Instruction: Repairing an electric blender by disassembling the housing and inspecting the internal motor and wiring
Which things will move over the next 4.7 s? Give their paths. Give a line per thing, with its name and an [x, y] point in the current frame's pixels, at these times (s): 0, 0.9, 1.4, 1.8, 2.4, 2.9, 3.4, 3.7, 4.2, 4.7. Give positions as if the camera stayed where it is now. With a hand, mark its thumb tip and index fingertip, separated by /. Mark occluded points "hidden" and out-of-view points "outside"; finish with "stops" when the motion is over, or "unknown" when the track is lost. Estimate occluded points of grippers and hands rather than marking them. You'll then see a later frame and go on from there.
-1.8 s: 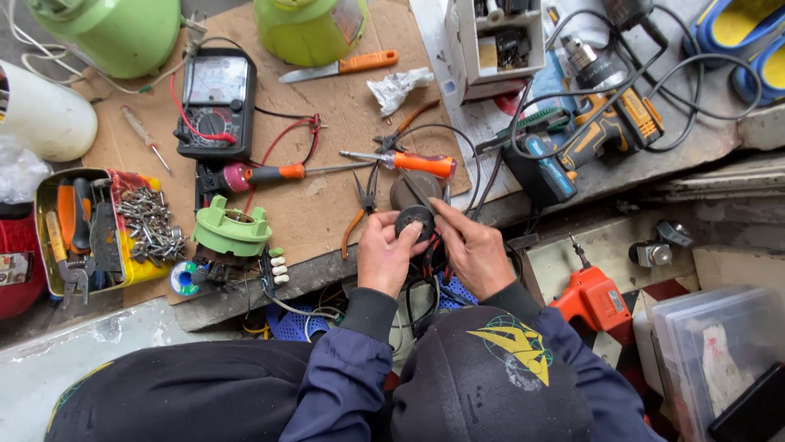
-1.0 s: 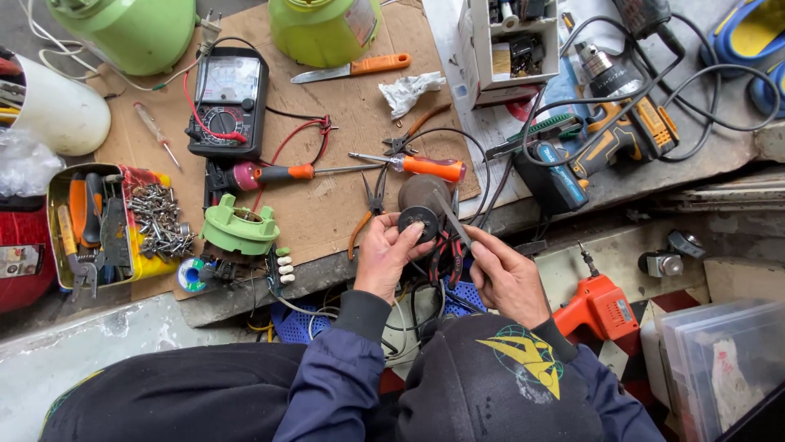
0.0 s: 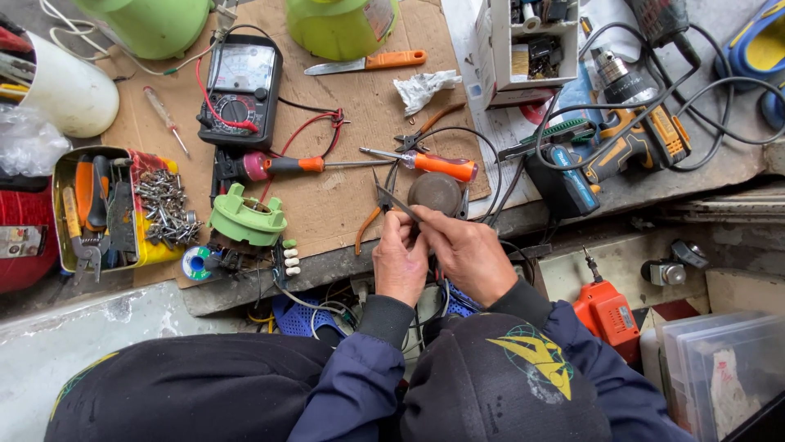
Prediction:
black round blender coupling: [413, 230] [404, 245] [344, 249] [285, 231] [291, 177] [333, 137] [307, 162] [331, 166] [335, 166] [328, 165]
thin metal file: [400, 205] [429, 164] [353, 167] stops
blender motor assembly with green mount: [247, 226] [247, 226] [247, 226] [247, 226] [247, 226] [247, 226] [247, 226] [263, 225] [259, 220] [251, 228]
left hand: [427, 229]/[417, 225] [407, 248]/[395, 224] [343, 254]/[324, 229] [287, 242]/[261, 195] [305, 177]/[294, 103] [248, 123]/[256, 87] [220, 190]/[221, 202] [273, 240]/[229, 187] [293, 240]/[228, 192] [293, 251]/[199, 190]
right hand: [427, 231]/[415, 209] [454, 182]/[446, 154] [426, 223]/[371, 113] [312, 278]/[298, 186] [314, 234]/[255, 105] [319, 176]/[316, 96] [284, 162]/[304, 133] [316, 165]/[328, 136] [322, 177]/[334, 136] [321, 208]/[322, 126]

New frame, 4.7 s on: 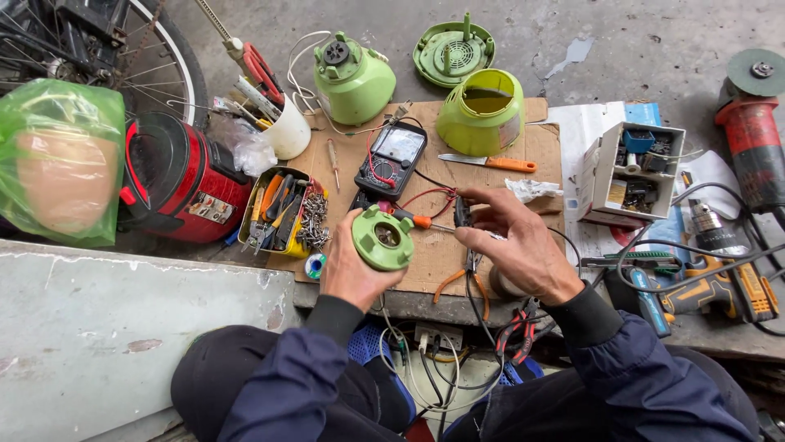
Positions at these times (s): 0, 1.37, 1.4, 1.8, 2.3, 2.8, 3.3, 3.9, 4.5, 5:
black round blender coupling: [461, 211] [473, 262] [474, 263] [487, 289] [485, 288] [446, 284] [423, 292] [424, 295] [431, 295] [430, 293]
blender motor assembly with green mount: [383, 239] [404, 299] [404, 299] [414, 304] [420, 304] [423, 298] [422, 296] [426, 297] stops
left hand: [404, 264]/[359, 206] [440, 325]/[372, 269] [441, 326]/[372, 269] [446, 326]/[382, 274] [451, 335]/[389, 272] [452, 325]/[397, 268] [454, 325]/[399, 264] [454, 329]/[408, 265] stops
right hand: [453, 233]/[462, 188] [481, 269]/[485, 236] [485, 269]/[488, 236] [498, 294]/[499, 269] [487, 317]/[510, 267] [435, 309]/[467, 257] [416, 313]/[429, 259] [431, 319]/[417, 269] [429, 319]/[425, 272] [428, 311]/[435, 254]

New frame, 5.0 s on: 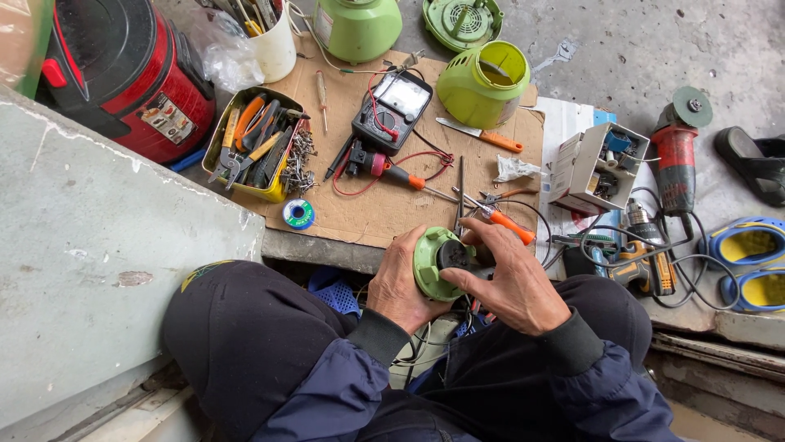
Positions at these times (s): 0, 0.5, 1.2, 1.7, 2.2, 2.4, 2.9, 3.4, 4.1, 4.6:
right hand: [449, 276]/[461, 219] [455, 251]/[453, 205] [446, 271]/[448, 229] [440, 277]/[447, 220] [449, 272]/[452, 233] [447, 280]/[445, 230] [445, 287]/[442, 230] [455, 263]/[443, 226] [455, 276]/[443, 232] [457, 265]/[442, 229]

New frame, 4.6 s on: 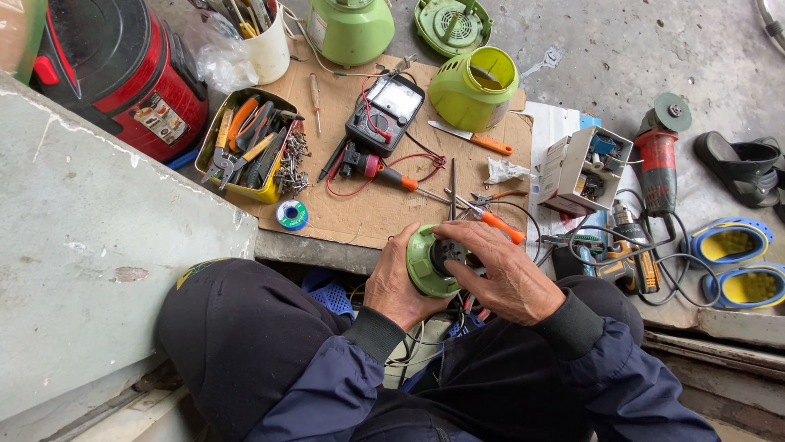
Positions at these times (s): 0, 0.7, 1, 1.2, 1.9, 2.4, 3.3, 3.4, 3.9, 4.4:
right hand: [448, 263]/[434, 227] [452, 262]/[431, 232] [455, 239]/[447, 201] [454, 234]/[443, 199] [463, 235]/[444, 199] [463, 230]/[446, 203] [460, 226]/[450, 207] [459, 230]/[432, 215] [459, 234]/[460, 213] [448, 280]/[461, 220]

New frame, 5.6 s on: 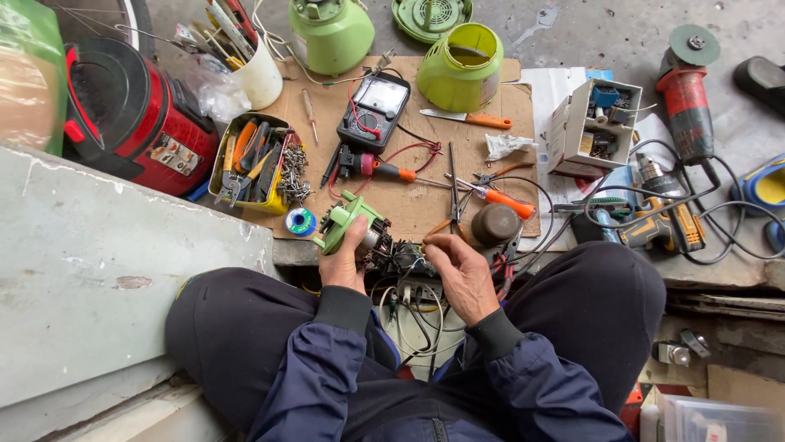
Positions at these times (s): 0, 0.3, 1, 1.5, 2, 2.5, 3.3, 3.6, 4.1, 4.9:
black round blender coupling: hidden hidden [341, 224] [347, 216] [351, 223] [357, 225] [361, 224] stops
blender motor assembly with green mount: [357, 230] [358, 231] [370, 233] [379, 235] [385, 236] [390, 238] [393, 237] [394, 238] stops
left hand: [370, 215]/[334, 223] [355, 210]/[341, 223] [378, 221]/[340, 208] [331, 209]/[345, 208] [346, 210]/[358, 213] [354, 216]/[368, 219] [352, 220]/[366, 219] [356, 218]/[370, 222] [357, 218]/[368, 224] [365, 225]/[365, 220]
right hand: [428, 251]/[424, 240] [408, 267]/[413, 242] [419, 253]/[413, 235] [413, 273]/[428, 226] [413, 277]/[440, 221] [419, 278]/[443, 224] [422, 276]/[445, 223] [422, 280]/[446, 224] [423, 279]/[447, 226] [457, 240]/[444, 236]

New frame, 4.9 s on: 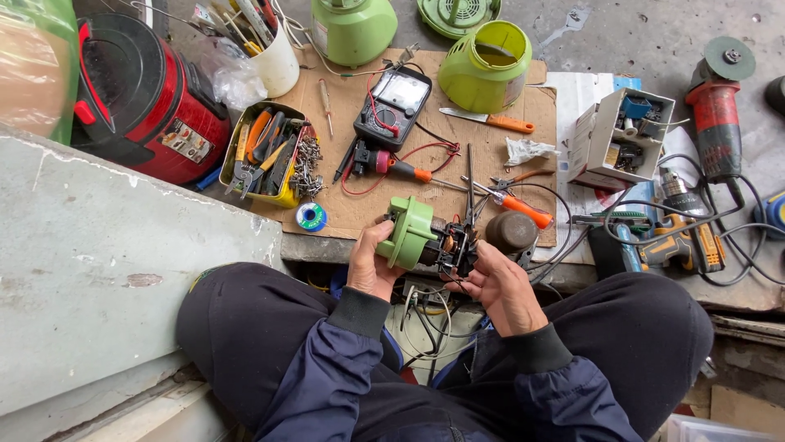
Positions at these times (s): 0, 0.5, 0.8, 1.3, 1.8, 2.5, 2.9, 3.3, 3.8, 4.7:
blender motor assembly with green mount: [424, 238] [427, 238] [428, 238] [428, 240] [427, 220] [390, 212] [388, 209] stops
crumpled white wrapper: [527, 151] [527, 151] [527, 151] [527, 151] [527, 151] [527, 151] [521, 147] [555, 119] [567, 187] [617, 40]
left hand: [390, 223]/[388, 217] [392, 223]/[390, 219] [392, 222]/[389, 219] [395, 222]/[390, 221] [397, 221]/[391, 200] [384, 196]/[360, 209] [385, 193]/[347, 211] [373, 190]/[323, 194] [539, 179]/[530, 171] [504, 189]/[484, 159]
right hand: [484, 244]/[469, 239] [476, 246]/[472, 233] [476, 246]/[471, 232] [474, 249]/[471, 236] [472, 238]/[464, 224] [444, 206]/[455, 192] [513, 160]/[526, 142] [568, 131]/[568, 122] [581, 186]/[592, 175] [625, 47]/[618, 42]

